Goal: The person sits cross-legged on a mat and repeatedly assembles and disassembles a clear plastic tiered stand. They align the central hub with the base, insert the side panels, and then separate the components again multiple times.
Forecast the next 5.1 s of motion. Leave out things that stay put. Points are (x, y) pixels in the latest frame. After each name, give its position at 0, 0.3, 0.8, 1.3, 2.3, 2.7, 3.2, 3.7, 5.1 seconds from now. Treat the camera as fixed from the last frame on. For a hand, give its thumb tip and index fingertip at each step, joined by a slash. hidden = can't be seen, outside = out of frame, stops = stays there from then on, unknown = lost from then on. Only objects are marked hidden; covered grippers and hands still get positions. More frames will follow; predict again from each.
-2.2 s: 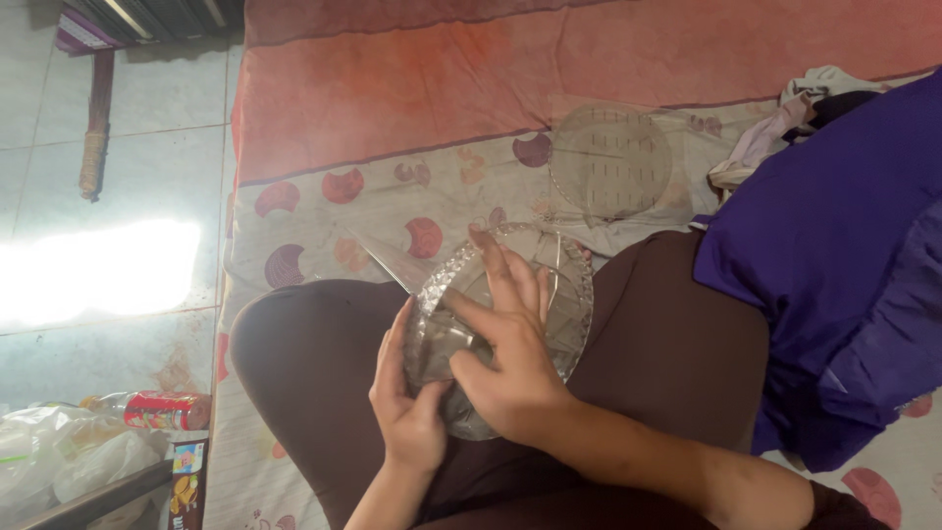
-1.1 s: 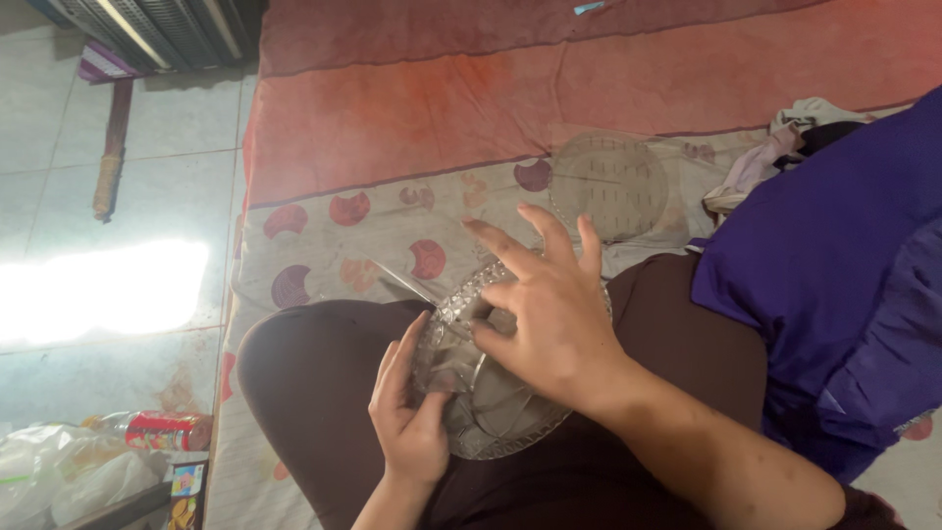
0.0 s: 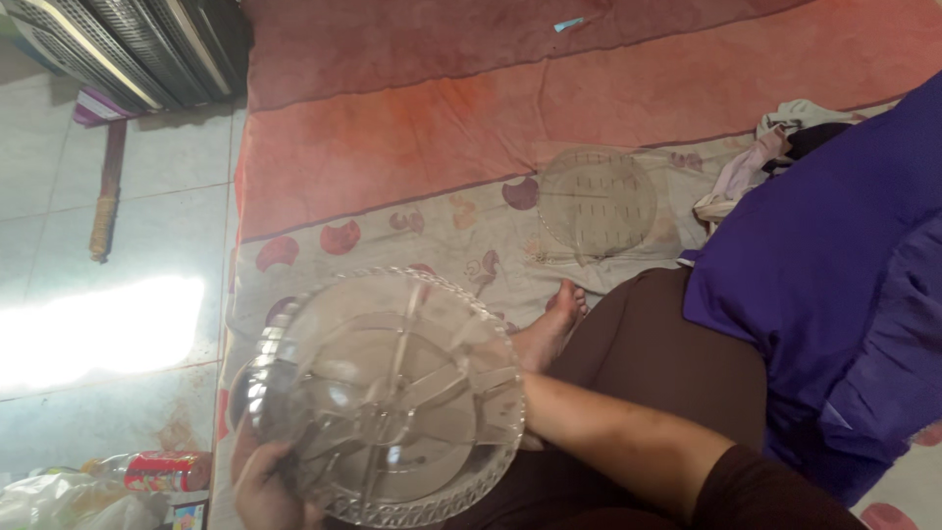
round clear plastic spoked plate: (386, 397) (217, 275) (336, 223) (334, 244) stops
clear plastic panel with top slot: (429, 262) (434, 253) (442, 190) (420, 157) stops
left hand: (281, 445)/(275, 382) (180, 350)/(197, 320) (302, 244)/(283, 239) (336, 225)/(351, 232) (431, 182)/(414, 157) (411, 195)/(417, 193) (454, 310)/(455, 264) (491, 318)/(497, 296) (413, 289)/(422, 281)
right hand: (445, 364)/(438, 353) (484, 263)/(481, 251) (495, 193)/(499, 180) (465, 182)/(461, 198) (483, 124)/(418, 113) (434, 197)/(442, 209) (564, 58)/(561, 40) (583, 49)/(583, 36) (597, 251)/(597, 267)

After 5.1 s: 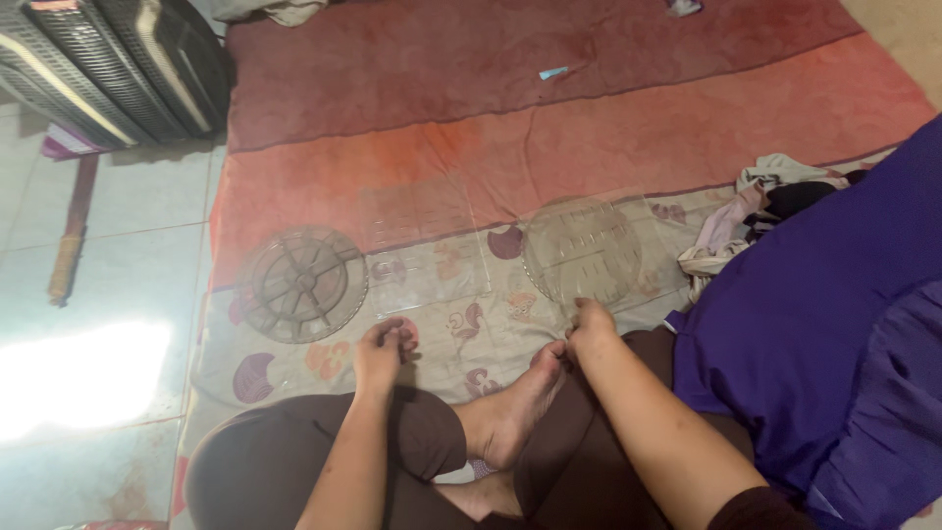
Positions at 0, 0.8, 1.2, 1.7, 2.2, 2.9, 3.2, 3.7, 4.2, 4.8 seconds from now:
clear plastic panel with top slot: (424, 244) (424, 244) (424, 244) (424, 244) (424, 244) (413, 208) (371, 179) (435, 203) (461, 229) (417, 244)
clear plastic panel with bottom slot: (592, 255) (611, 243) (582, 175) (563, 203) (603, 244) (591, 238) stops
left hand: (395, 326)/(405, 318) (396, 325)/(382, 320) (396, 321)/(405, 322) (395, 307)/(394, 305) (400, 315)/(389, 313) (415, 298)/(416, 287) (395, 311)/(394, 290) (414, 337)/(420, 321) (327, 328)/(327, 331) (357, 294)/(362, 283)
right hand: (577, 293)/(579, 308) (592, 274)/(602, 272) (569, 260)/(573, 254) (571, 271)/(571, 264) (590, 286)/(593, 282) (593, 271)/(647, 263) (544, 271)/(556, 247) (543, 272)/(541, 259) (549, 272)/(541, 272) (526, 279)/(521, 280)

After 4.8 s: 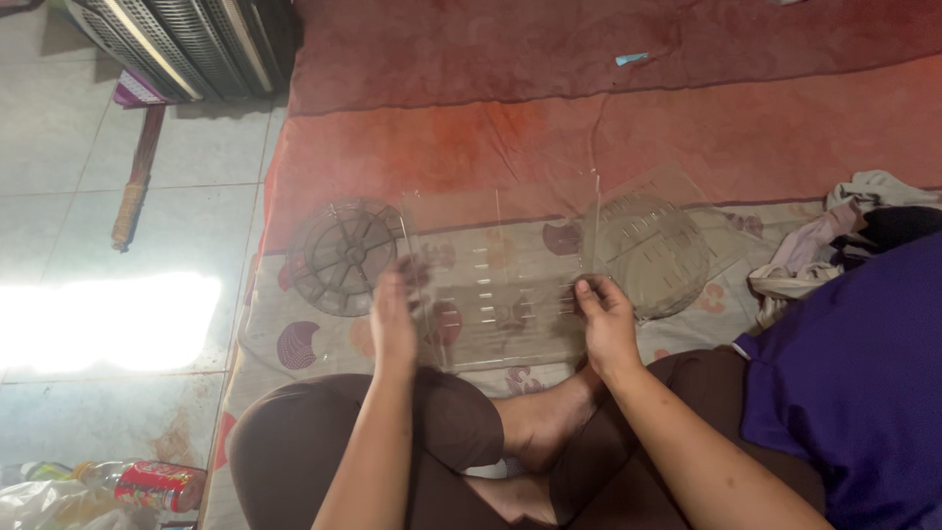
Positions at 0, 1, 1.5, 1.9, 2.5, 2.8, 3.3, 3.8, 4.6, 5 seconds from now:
clear plastic panel with top slot: (500, 272) (438, 231) (442, 247) (452, 242) (484, 272) (489, 271) (484, 259) (461, 267) (459, 264) (476, 249)
clear plastic panel with bottom slot: (662, 243) (659, 241) (666, 239) (680, 225) (664, 103) (657, 110) (574, 150) (516, 190) (511, 183) (641, 114)
left hand: (393, 280)/(399, 267) (402, 290)/(385, 275) (422, 286)/(403, 274) (425, 287)/(411, 272) (460, 302)/(451, 279) (468, 302)/(463, 279) (467, 298)/(449, 278) (459, 290)/(448, 279) (458, 287)/(442, 277) (440, 293)/(419, 267)
right hand: (581, 282)/(573, 282) (647, 283)/(650, 289) (656, 283)/(654, 286) (669, 271)/(688, 269) (600, 269)/(630, 246) (596, 274)/(620, 254) (571, 284)/(582, 270) (542, 297)/(551, 285) (544, 297)/(551, 281) (606, 255)/(626, 234)

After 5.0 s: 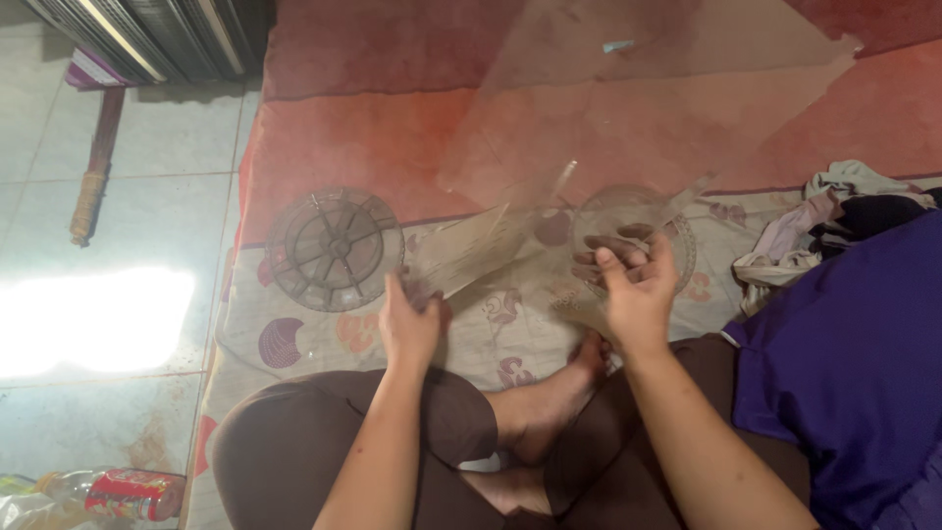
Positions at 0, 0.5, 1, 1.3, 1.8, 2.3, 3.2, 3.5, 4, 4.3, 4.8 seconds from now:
round clear plastic spoked plate: (336, 249) (336, 249) (336, 249) (336, 249) (336, 249) (390, 253) (672, 234) (693, 233) stops
clear plastic panel with top slot: (468, 247) (441, 192) (593, 214) (634, 233) (648, 253) stops
clear plastic panel with bottom slot: (640, 110) (786, 120) (631, 222) (637, 239) (641, 252) stops
left hand: (432, 293)/(409, 266) (410, 272)/(403, 256) (524, 254)/(499, 233) (584, 253)/(558, 234) (504, 255)/(478, 247) (387, 299)/(385, 304) (610, 268)/(589, 273) (566, 262)/(556, 279) (583, 266)/(609, 245) (633, 328)/(617, 340) (519, 225)/(547, 219)
right hand: (602, 253)/(621, 232) (756, 236)/(779, 217) (717, 271)/(719, 253) (700, 282)/(693, 272) (700, 279)/(705, 289) (718, 265)/(748, 264) (690, 277)/(697, 278) (712, 270)/(714, 278) (574, 313)/(596, 259) (800, 239)/(775, 239) (774, 252)/(760, 229)

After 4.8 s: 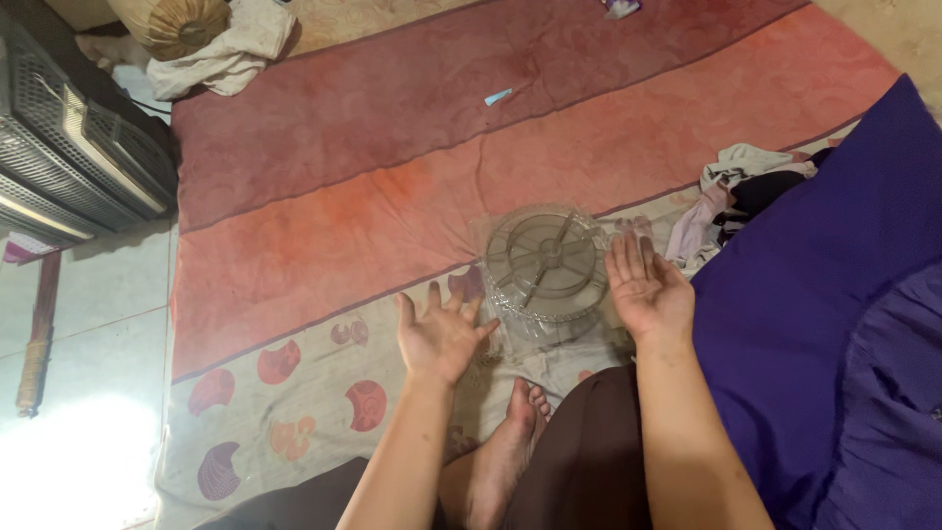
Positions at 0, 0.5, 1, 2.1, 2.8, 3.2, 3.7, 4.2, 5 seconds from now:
round clear plastic spoked plate: (546, 261) (547, 258) (460, 268) (220, 383) (203, 383) stops
clear plastic panel with top slot: (548, 280) (548, 280) (548, 280) (548, 280) (452, 250) (345, 305) (346, 307) (316, 293) (375, 312)
clear plastic panel with bottom slot: (549, 281) (549, 281) (549, 281) (549, 281) (549, 281) (549, 281) (555, 269) (547, 215) (468, 155)
left hand: (401, 296)/(438, 279) (507, 300)/(489, 296) (425, 338)/(397, 320) (271, 398)/(264, 379) (352, 362)/(359, 347) (327, 367)/(327, 342) (331, 367)/(330, 343) (317, 367)/(313, 347) (346, 372)/(339, 354)
right hand: (657, 256)/(643, 235) (598, 292)/(613, 280) (530, 294)/(541, 266) (592, 289)/(615, 295) (543, 269)/(543, 262) (550, 275)/(577, 251) (571, 295)/(625, 281) (565, 247)/(567, 235) (445, 279)/(471, 249)

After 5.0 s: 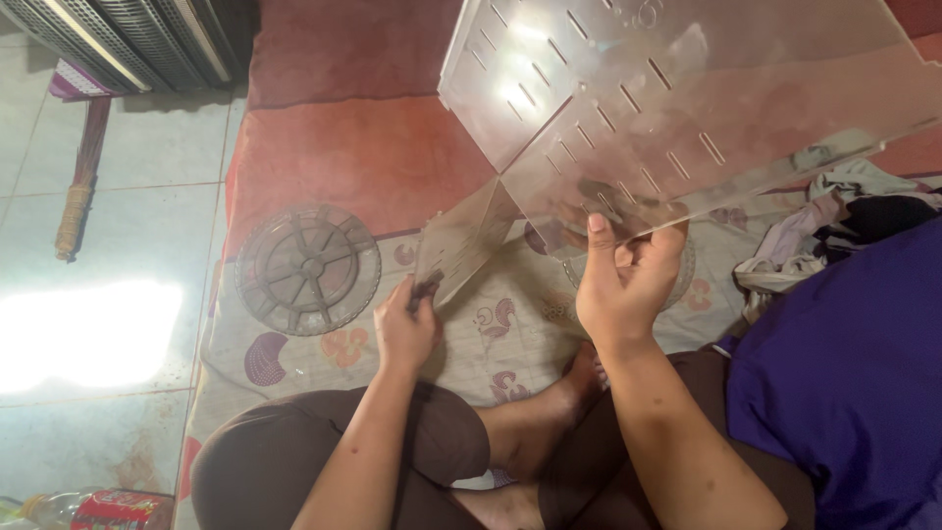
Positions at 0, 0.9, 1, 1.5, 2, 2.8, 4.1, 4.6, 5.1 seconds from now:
clear plastic panel with top slot: (464, 243) (455, 240) (457, 239) (468, 225) (464, 219) (444, 231) (370, 210) (373, 205) (420, 246)
clear plastic panel with bottom slot: (648, 96) (520, 160) (520, 160) (489, 189) (476, 219) (462, 228) (392, 223) (388, 226) (410, 225)
left hand: (426, 295)/(422, 275) (431, 288)/(427, 276) (431, 290)/(428, 278) (432, 288)/(427, 274) (427, 285)/(425, 265) (396, 268)/(393, 248) (380, 284)/(378, 260) (370, 277)/(370, 247) (389, 276)/(396, 245)
right hand: (595, 219)/(631, 195) (538, 256)/(547, 243) (538, 257)/(546, 242) (523, 278)/(530, 249) (515, 290)/(518, 269) (508, 291)/(508, 255) (488, 320)/(477, 298) (505, 294)/(505, 280) (526, 285)/(515, 264)

